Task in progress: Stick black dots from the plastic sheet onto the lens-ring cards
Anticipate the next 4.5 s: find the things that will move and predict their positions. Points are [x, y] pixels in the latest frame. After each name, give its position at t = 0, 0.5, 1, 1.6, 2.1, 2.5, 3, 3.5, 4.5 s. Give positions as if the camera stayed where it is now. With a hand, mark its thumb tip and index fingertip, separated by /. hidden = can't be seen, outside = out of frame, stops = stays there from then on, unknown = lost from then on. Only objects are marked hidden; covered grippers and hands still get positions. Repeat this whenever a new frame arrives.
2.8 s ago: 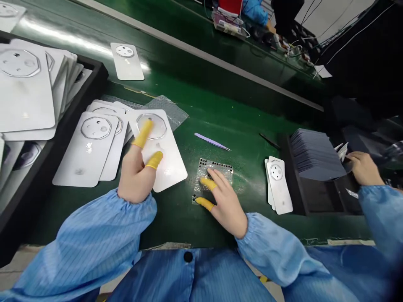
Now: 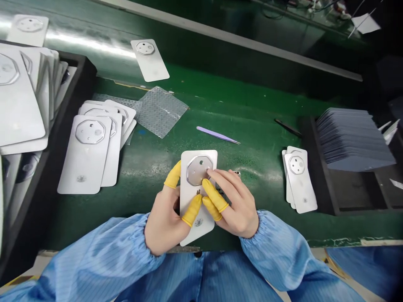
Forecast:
white lens-ring card: [198, 196] hidden hidden [201, 202] [206, 203] [202, 205] [202, 202] [201, 202] [182, 201]
right hand: [209, 198]/[202, 188] [208, 198]/[201, 183] [210, 200]/[201, 181] [211, 204]/[202, 186] [230, 193]/[234, 167] [222, 196]/[223, 176] [212, 209]/[205, 194] [208, 212]/[200, 187] [217, 196]/[228, 168]

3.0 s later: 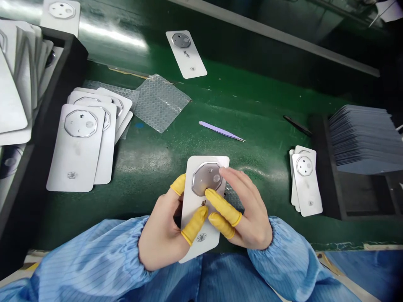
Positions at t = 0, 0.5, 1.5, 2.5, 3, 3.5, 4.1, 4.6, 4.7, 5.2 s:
clear plastic sheet with black dots: [232, 195] [232, 195] [232, 195] [234, 194] [233, 184] [226, 184] [231, 174] stops
white lens-ring card: [204, 207] [202, 206] [182, 205] [196, 222] [196, 211] [182, 198] [197, 210] [197, 209] [197, 210] [199, 226]
left hand: [212, 219]/[211, 178] [207, 214]/[204, 173] [194, 186]/[185, 191] [212, 202]/[214, 201] [206, 199]/[210, 195] [188, 188]/[128, 136] [203, 216]/[193, 160] [205, 218]/[194, 165] [204, 218]/[193, 165] [207, 226]/[199, 167]
right hand: [214, 214]/[207, 198] [210, 217]/[201, 190] [220, 199]/[233, 170] [219, 200]/[209, 197] [215, 195]/[208, 191] [223, 191]/[216, 188] [206, 224]/[195, 206] [205, 223]/[195, 208] [205, 221]/[194, 206] [213, 220]/[193, 203]

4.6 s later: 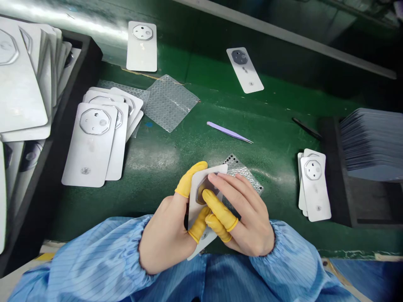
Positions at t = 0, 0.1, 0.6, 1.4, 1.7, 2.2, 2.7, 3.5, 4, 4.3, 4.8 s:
clear plastic sheet with black dots: [241, 175] [241, 175] [241, 175] [241, 175] [241, 175] [241, 175] [241, 175] [241, 175] [242, 183] [239, 185] [236, 183]
white lens-ring card: [205, 209] [205, 209] [209, 225] [212, 223] [205, 223] [225, 210] [322, 198] stops
white lens-ring card: [245, 70] [245, 70] [245, 70] [245, 70] [245, 70] [245, 70] [245, 70] [176, 155] [212, 203] [218, 210] [216, 200]
left hand: [212, 218]/[203, 165] [211, 218]/[202, 165] [216, 225]/[210, 166] [216, 220]/[217, 176] [211, 196]/[214, 193] [201, 183]/[197, 156] [200, 187]/[205, 175] [182, 157]/[133, 119] [221, 193]/[217, 188] [228, 203]/[222, 194] [213, 198]/[221, 195]
right hand: [214, 223]/[204, 208] [214, 221]/[203, 206] [223, 220]/[204, 202] [228, 206]/[238, 172] [216, 203]/[225, 162] [245, 193]/[247, 158] [298, 113]/[313, 96] [207, 200]/[211, 168] [237, 200]/[232, 193] [233, 205]/[230, 195] [223, 199]/[216, 191]

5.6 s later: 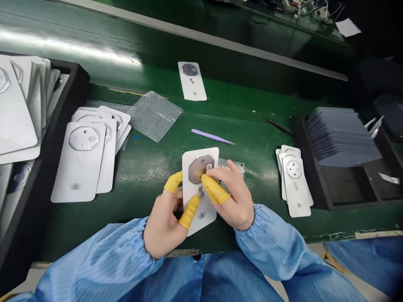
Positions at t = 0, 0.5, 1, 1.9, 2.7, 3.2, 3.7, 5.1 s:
clear plastic sheet with black dots: [229, 174] [229, 174] [229, 174] [229, 174] [221, 183] [222, 185] [221, 184] [224, 187]
white lens-ring card: [200, 190] [198, 188] [200, 192] [163, 182] [187, 223] [185, 222] [170, 198] [197, 210]
left hand: [198, 200]/[196, 175] [197, 200]/[194, 175] [198, 197]/[188, 171] [169, 169]/[157, 143] [200, 200]/[206, 200] [200, 198]/[206, 194] [177, 179]/[181, 167] [200, 204]/[203, 185]
right hand: [213, 185]/[202, 180] [206, 194]/[201, 181] [212, 191]/[210, 168] [222, 187]/[215, 180] [211, 195]/[202, 190] [209, 194]/[204, 191] [215, 184]/[211, 184] [200, 210]/[191, 188]

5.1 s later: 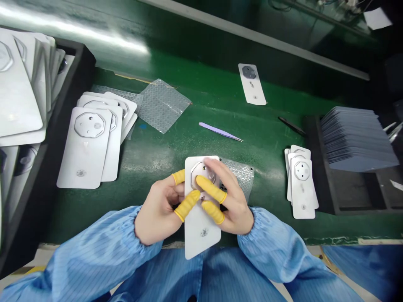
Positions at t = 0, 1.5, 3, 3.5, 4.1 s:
clear plastic sheet with black dots: [236, 180] [236, 180] [224, 180] [221, 187] [232, 179]
white lens-ring card: [202, 206] hidden [307, 187] stops
white lens-ring card: [252, 84] [265, 86] [194, 208] [176, 182] [197, 192]
left hand: [207, 201]/[210, 181] [198, 191]/[207, 182] [199, 192]/[207, 190] [182, 172]/[185, 162] [197, 192]/[195, 165]
right hand: [206, 207]/[198, 184] [263, 85]/[269, 83] [213, 194]/[205, 188] [219, 182]/[214, 183] [204, 198]/[199, 186]

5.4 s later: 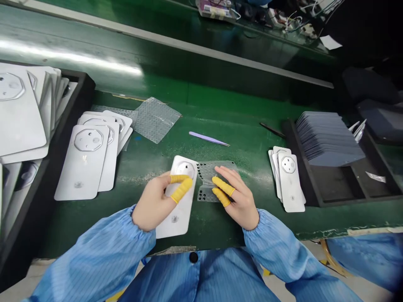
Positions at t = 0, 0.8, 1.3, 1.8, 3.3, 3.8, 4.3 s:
clear plastic sheet with black dots: [217, 180] [213, 188] [225, 190] stops
white lens-ring card: [177, 197] [185, 207] [193, 190] [193, 194] [196, 201] stops
left hand: [191, 184]/[191, 181] [191, 195]/[200, 192] [193, 195]/[187, 163] [191, 204]/[198, 180] [196, 211]/[202, 197] [198, 212]/[205, 191] [193, 200]/[194, 172]
right hand: [217, 190]/[211, 180] [203, 188]/[198, 185] [204, 181]/[196, 177] [199, 193]/[190, 183] [197, 200]/[191, 188] [199, 201]/[191, 186] [204, 190]/[201, 171]

